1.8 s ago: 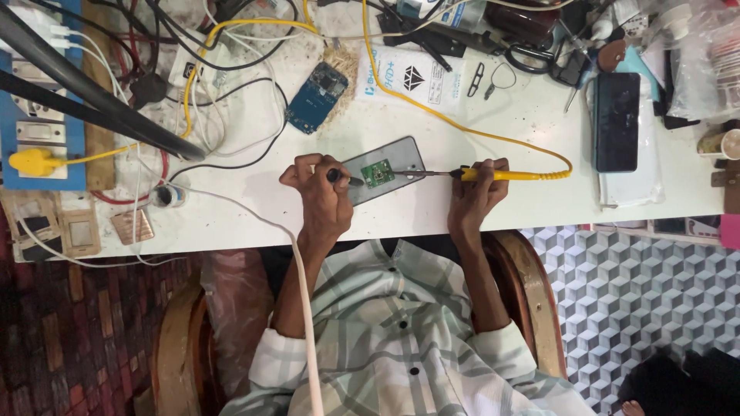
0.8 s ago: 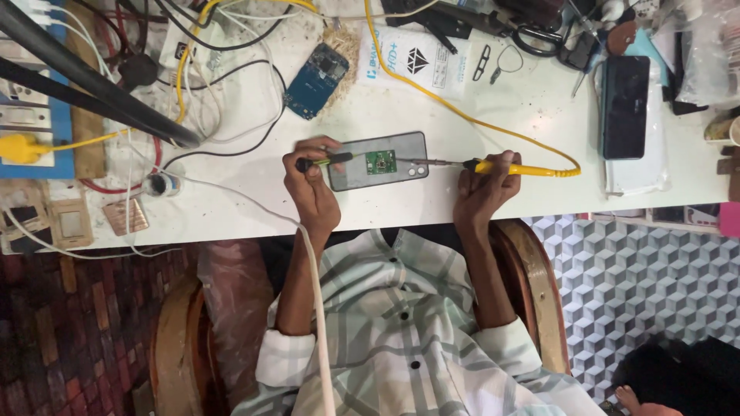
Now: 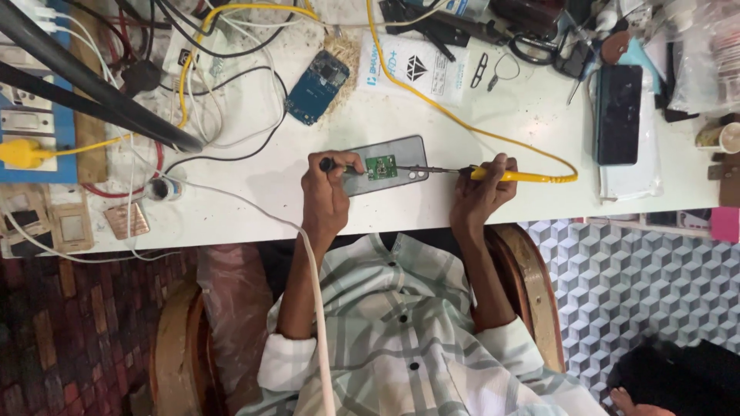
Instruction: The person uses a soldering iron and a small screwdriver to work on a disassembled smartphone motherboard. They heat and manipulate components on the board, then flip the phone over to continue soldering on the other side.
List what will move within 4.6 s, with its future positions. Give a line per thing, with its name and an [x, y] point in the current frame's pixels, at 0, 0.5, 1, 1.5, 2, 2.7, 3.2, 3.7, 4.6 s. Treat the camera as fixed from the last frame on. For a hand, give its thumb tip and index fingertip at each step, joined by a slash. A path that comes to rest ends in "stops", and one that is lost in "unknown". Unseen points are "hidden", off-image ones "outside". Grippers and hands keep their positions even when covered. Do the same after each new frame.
small black and green screwdriver: [341, 168] [344, 171] [346, 173] [333, 173] [335, 181] [335, 186] [348, 189] [334, 173] [339, 179]
left hand: [336, 162]/[340, 162] [346, 166]/[344, 159] [343, 172]/[347, 163] [330, 177]/[335, 167] [334, 183]/[341, 174] [335, 189]/[344, 183] [348, 185]/[353, 183] [333, 172]/[338, 169] [334, 180]/[341, 174]

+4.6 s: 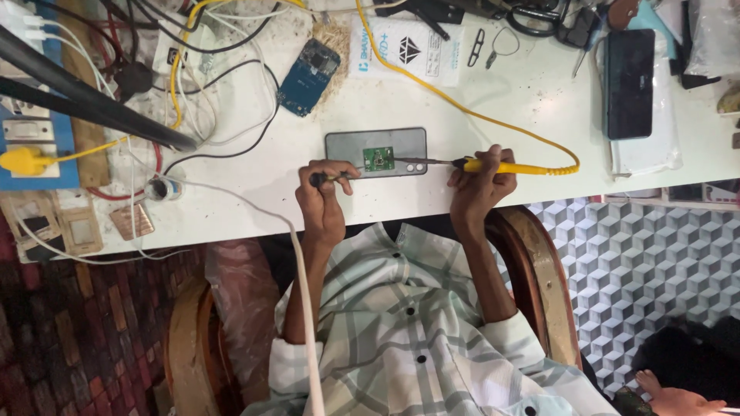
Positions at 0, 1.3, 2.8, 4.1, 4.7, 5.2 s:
yellow soldering iron: [483, 166] [469, 177] [450, 162] [488, 163] [478, 169] [476, 169]
left hand: [325, 178]/[333, 171] [336, 175]/[341, 168] [346, 177]/[347, 175] [343, 183]/[344, 175] [344, 176]/[346, 177] [345, 172]/[345, 174]
right hand: [499, 151]/[481, 164] [471, 158]/[463, 170] [430, 150]/[404, 137] [506, 149]/[491, 162] [491, 153]/[480, 166] [486, 152]/[476, 166]

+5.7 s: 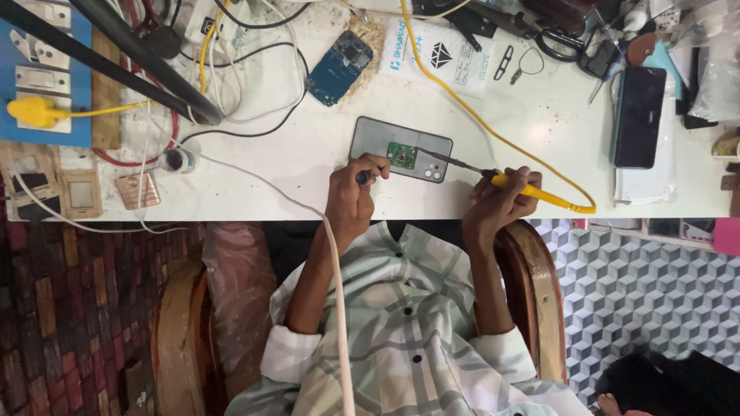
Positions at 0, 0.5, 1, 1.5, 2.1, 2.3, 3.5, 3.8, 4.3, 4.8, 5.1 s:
yellow soldering iron: [506, 183] [502, 183] [500, 189] [492, 185] [490, 165] [501, 175] [501, 192] [499, 192] [497, 178] [509, 188] [500, 192]
small black and green screwdriver: [369, 174] [370, 176] [370, 181] [375, 191] [372, 183] stops
left hand: [370, 168]/[374, 169] [369, 169]/[373, 167] [372, 176]/[375, 172] [370, 185]/[376, 179] [370, 175]/[374, 173] [369, 172]/[374, 172] [374, 177]/[381, 176] [373, 176]/[382, 176] [374, 174]/[383, 177] [371, 174]/[380, 178] [367, 173]/[378, 177]
right hand: [528, 171]/[509, 179] [518, 172]/[502, 184] [515, 178]/[498, 189] [498, 163]/[489, 181] [475, 139]/[477, 163] [507, 151]/[499, 172] [516, 177]/[502, 191] [514, 179]/[498, 194] [487, 151]/[486, 172] [525, 172]/[511, 187] [513, 177]/[499, 190]

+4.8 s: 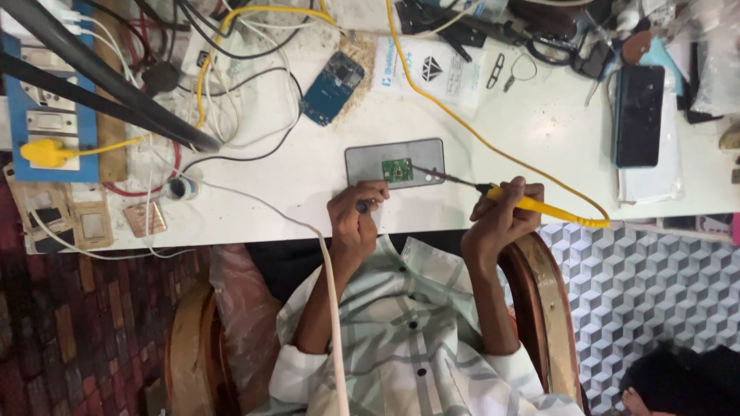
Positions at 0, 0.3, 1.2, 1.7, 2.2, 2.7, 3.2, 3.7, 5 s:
yellow soldering iron: [506, 196] [499, 200] [493, 199] [491, 193] [502, 207] [500, 205] [497, 203] [498, 200] [480, 197]
right hand: [521, 180]/[508, 196] [510, 185]/[498, 198] [508, 183]/[495, 198] [489, 170]/[485, 189] [518, 194]/[503, 204] [518, 195]/[502, 202] [514, 193]/[498, 201] [513, 189]/[499, 200] [456, 171]/[460, 187]

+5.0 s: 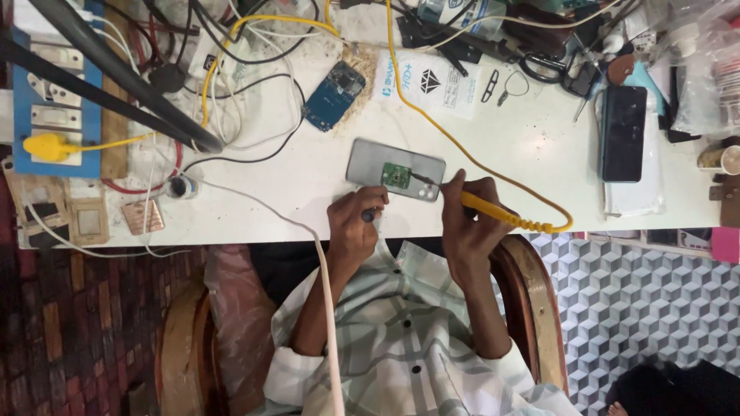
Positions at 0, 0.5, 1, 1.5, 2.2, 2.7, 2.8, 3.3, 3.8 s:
yellow soldering iron: [474, 201] [487, 187] [477, 173] [473, 190] [497, 199] [492, 204] stops
small black and green screwdriver: [371, 213] [371, 217] [374, 218] [372, 224] [377, 225] [366, 225] [351, 213] [354, 198] [361, 204]
left hand: [371, 202]/[377, 202] [375, 206]/[376, 207] [375, 206]/[378, 208] [375, 208]/[378, 210] [382, 210]/[383, 208] [370, 207]/[375, 208] [360, 202]/[368, 202] [361, 191]/[366, 187] [365, 195]/[371, 196]
right hand: [451, 175]/[455, 191] [474, 166]/[473, 184] [443, 167]/[457, 171] [446, 178]/[457, 190] [508, 191]/[501, 200] [501, 196]/[493, 203] stops

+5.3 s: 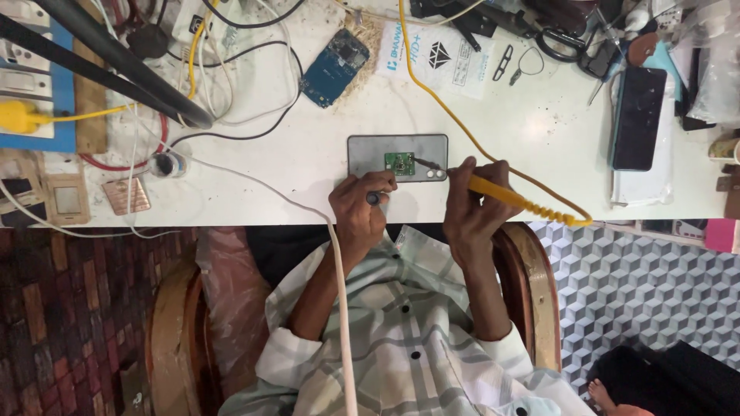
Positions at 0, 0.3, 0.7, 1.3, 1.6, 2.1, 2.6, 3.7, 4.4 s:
yellow soldering iron: [483, 185] [493, 170] [498, 175] [503, 176] [509, 172] [505, 168] [486, 164] [499, 169] [481, 182]
small black and green screwdriver: [377, 196] [377, 197] [378, 200] [377, 195] [331, 166] [307, 152] stops
left hand: [376, 185]/[384, 187] [378, 187]/[386, 189] [376, 189]/[386, 189] [375, 189]/[389, 181] [326, 179]/[341, 163] [295, 254]/[297, 243] [322, 213]/[320, 196] [314, 268]/[305, 241] [335, 260]/[320, 229]
right hand: [462, 168]/[471, 171] [472, 147]/[477, 168] [476, 153]/[481, 165] [472, 161]/[473, 165] [474, 154]/[483, 167] [469, 153]/[474, 168] [450, 155]/[458, 169] [460, 160]/[464, 172] [444, 175]/[449, 173]

